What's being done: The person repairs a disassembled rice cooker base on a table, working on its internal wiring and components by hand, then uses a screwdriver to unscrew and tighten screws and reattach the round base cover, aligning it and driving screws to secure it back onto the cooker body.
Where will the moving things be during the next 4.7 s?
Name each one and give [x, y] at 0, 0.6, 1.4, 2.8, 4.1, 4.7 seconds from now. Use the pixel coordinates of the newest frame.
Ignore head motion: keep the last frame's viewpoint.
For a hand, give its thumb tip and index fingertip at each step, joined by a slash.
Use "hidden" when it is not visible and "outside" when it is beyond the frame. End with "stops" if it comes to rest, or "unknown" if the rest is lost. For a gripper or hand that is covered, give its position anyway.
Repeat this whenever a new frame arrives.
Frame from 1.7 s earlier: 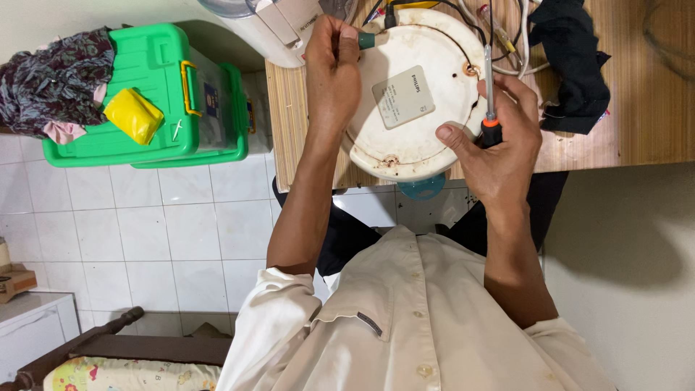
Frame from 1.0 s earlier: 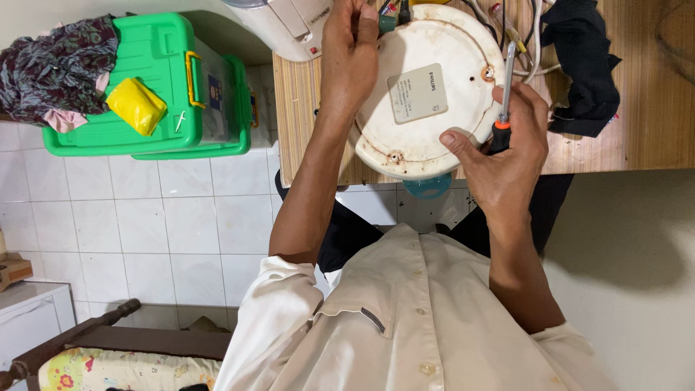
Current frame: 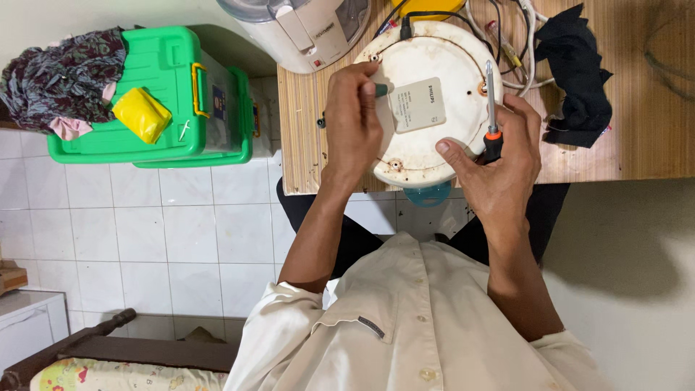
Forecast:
round white base cover with label: [425, 103] [419, 103] [425, 97] [436, 104] [401, 107] [414, 105]
screwdriver with orange and black handle: [493, 127] [493, 125] [492, 126] [549, 90] [477, 125] [483, 125]
small dark green plastic foot: [380, 90] [349, 115] [373, 79] [363, 170] [341, 111] [360, 96]
left hand: [367, 80]/[370, 83] [335, 108]/[342, 115] [359, 74]/[361, 84] [351, 162]/[355, 165] [326, 103]/[333, 114] [346, 89]/[350, 97]
right hand: [438, 145]/[482, 112] [436, 142]/[483, 113] [436, 142]/[491, 112] [499, 99]/[510, 92] [427, 147]/[459, 102] [432, 151]/[466, 118]

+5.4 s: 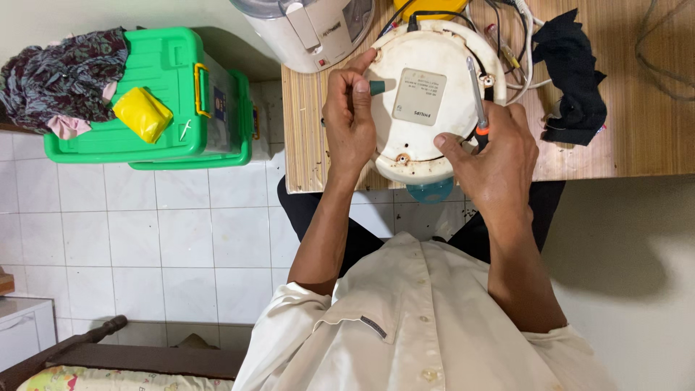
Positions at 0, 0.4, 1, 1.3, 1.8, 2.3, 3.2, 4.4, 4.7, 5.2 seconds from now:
screwdriver with orange and black handle: [481, 123] [482, 120] [503, 108] [509, 111] [494, 131] [492, 138] [500, 138] [508, 124] [507, 100] [508, 103]
small dark green plastic foot: [376, 87] [377, 85] [363, 110] [369, 110] [377, 109] [381, 110] [352, 124] [384, 164] [383, 173] [383, 184]
left hand: [364, 80]/[367, 86] [365, 78]/[368, 82] [354, 106]/[355, 108] [362, 108]/[361, 109] [372, 109]/[368, 109] [371, 107]/[370, 110] [340, 122]/[345, 121] [375, 163]/[374, 166] [376, 171]/[375, 172] [376, 182]/[376, 183]
right hand: [438, 144]/[476, 109] [437, 138]/[474, 104] [461, 127]/[488, 97] [461, 128]/[485, 101] [457, 137]/[489, 101] [460, 138]/[492, 110] [459, 136]/[486, 116] [470, 126]/[490, 111] [462, 113]/[486, 87] [461, 112]/[484, 85]

